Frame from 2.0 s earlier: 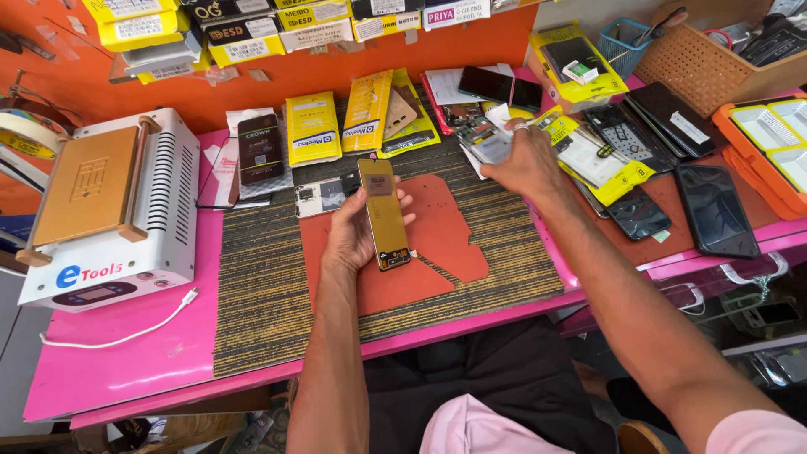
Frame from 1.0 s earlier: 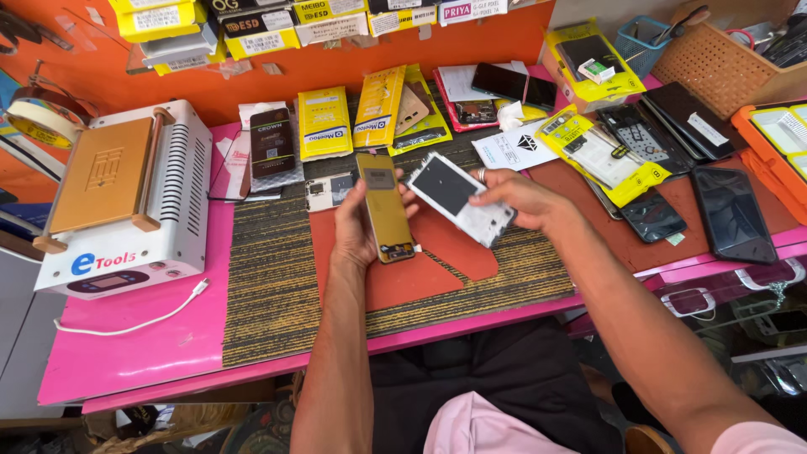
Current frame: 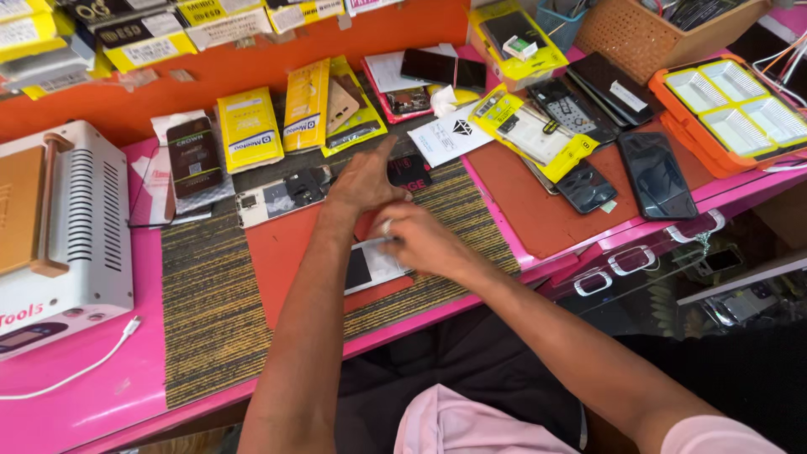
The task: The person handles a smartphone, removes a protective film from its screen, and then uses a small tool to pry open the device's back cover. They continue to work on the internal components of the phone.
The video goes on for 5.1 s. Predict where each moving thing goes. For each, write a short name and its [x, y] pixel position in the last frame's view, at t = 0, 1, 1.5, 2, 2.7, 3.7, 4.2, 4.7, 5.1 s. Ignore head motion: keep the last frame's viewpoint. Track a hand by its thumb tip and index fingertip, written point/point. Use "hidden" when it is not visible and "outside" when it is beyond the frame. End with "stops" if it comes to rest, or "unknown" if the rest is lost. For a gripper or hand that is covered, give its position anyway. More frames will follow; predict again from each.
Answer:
phone display panel with gold back and Delta Edge film: [398, 174] [393, 184] [408, 128] [433, 146] stops
silver phone frame with black patch: [377, 262] [365, 269] [365, 269] [365, 269] [365, 271] [372, 241] [375, 252] stops
left hand: [408, 201]/[394, 135] [374, 213]/[367, 149] [401, 157]/[378, 109] [425, 196]/[410, 156] [371, 306]/[367, 236] [366, 275]/[325, 223] [342, 297]/[311, 262] [338, 291]/[315, 270] [340, 291]/[316, 270]
right hand: [383, 247]/[376, 238] [491, 193]/[494, 194] [479, 191]/[491, 191] [461, 200]/[453, 201] [398, 102]/[397, 102] [355, 216]/[356, 215] [335, 257]/[332, 248] [337, 259]/[337, 254] [344, 255]/[342, 253]

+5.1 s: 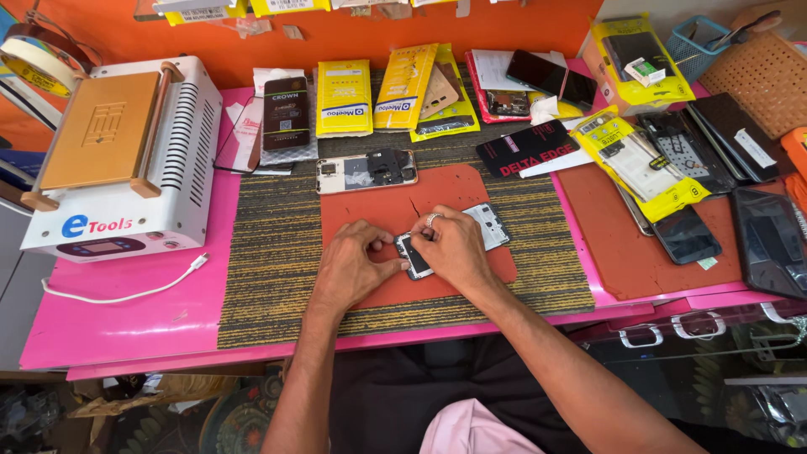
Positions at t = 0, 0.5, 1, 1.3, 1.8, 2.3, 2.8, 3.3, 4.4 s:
left hand: [406, 268]/[387, 243] [405, 265]/[388, 243] [407, 266]/[388, 243] [406, 265]/[387, 242] [404, 231]/[388, 236] [399, 235]/[382, 238] [390, 232]/[384, 232] [390, 242]/[388, 237] [390, 244]/[389, 238]

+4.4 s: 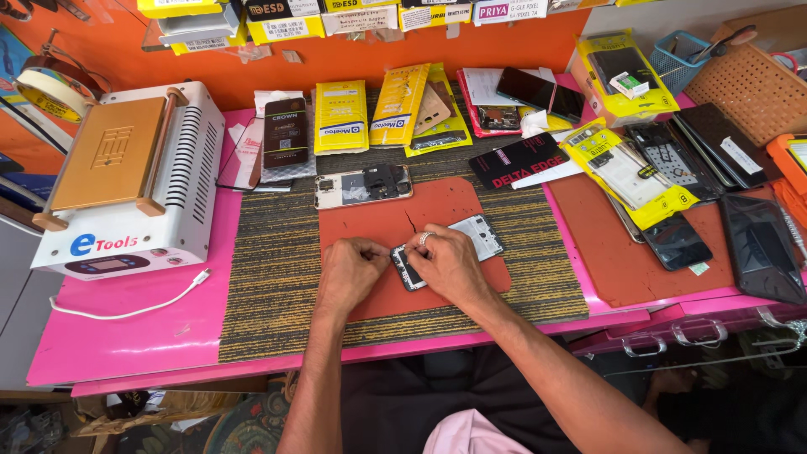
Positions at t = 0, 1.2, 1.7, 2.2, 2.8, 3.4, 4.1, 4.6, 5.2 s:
left hand: [385, 256]/[384, 251] [385, 257]/[385, 252] [385, 257]/[385, 252] [396, 244]/[381, 251] stops
right hand: [410, 251]/[410, 249] [405, 252]/[405, 247] [404, 253]/[403, 247] [420, 240]/[420, 239] stops

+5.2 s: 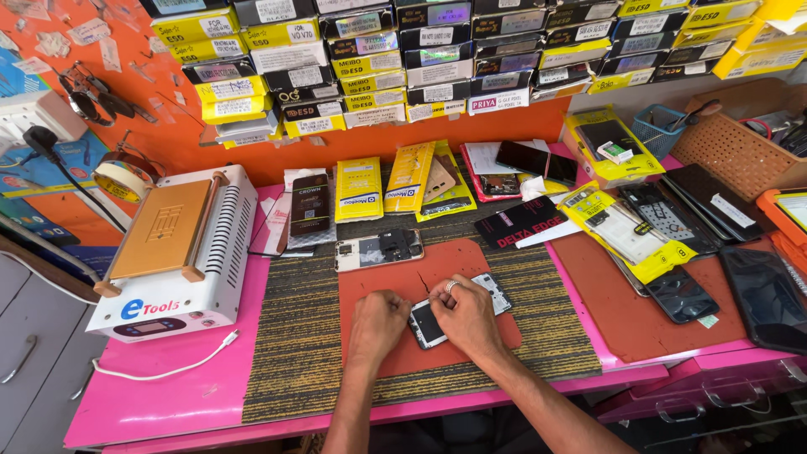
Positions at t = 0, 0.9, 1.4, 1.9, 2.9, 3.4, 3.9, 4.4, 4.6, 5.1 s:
left hand: [407, 302]/[400, 305] [315, 184]/[275, 152] [300, 142]/[251, 115] [309, 171]/[274, 138] [417, 294]/[395, 246] [383, 212]/[382, 209] [395, 280]/[391, 278] [410, 294]/[384, 295] stops
right hand: [435, 298]/[435, 299] [435, 298]/[436, 300] [433, 297]/[433, 298] [433, 297]/[432, 297] [451, 224]/[446, 217] [432, 140]/[436, 139] [422, 289]/[417, 285] [414, 324]/[410, 321] [415, 326]/[411, 323] [415, 331]/[409, 328]

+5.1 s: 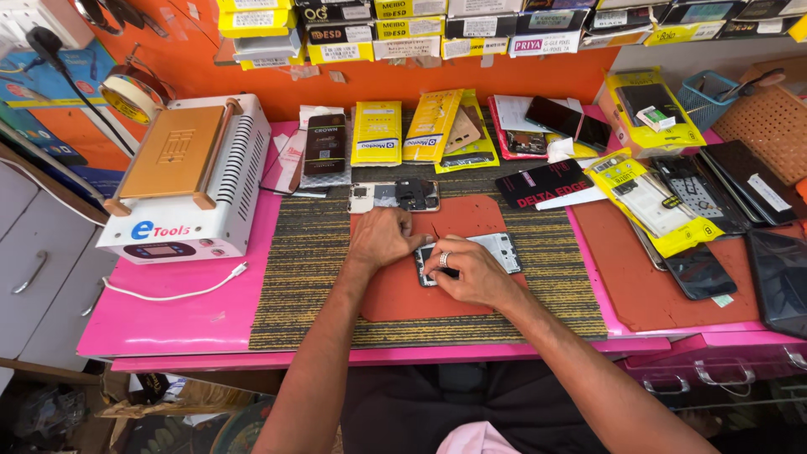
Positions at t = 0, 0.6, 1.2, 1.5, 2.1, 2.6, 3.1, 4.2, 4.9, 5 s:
left hand: [430, 241]/[400, 238] [426, 240]/[398, 238] [407, 221]/[401, 225] [407, 221]/[403, 225] [408, 222]/[402, 226] [407, 222]/[404, 224] [410, 230]/[406, 229] [422, 236]/[408, 242] [413, 237]/[411, 241] [412, 238]/[410, 242]
right hand: [434, 275]/[428, 272] [432, 280]/[427, 276] [431, 249]/[429, 242] [428, 251]/[426, 244] [428, 251]/[424, 248] [428, 248]/[429, 242] [438, 246]/[435, 244] [449, 235]/[446, 232] [437, 242]/[436, 236] [437, 242]/[436, 236]

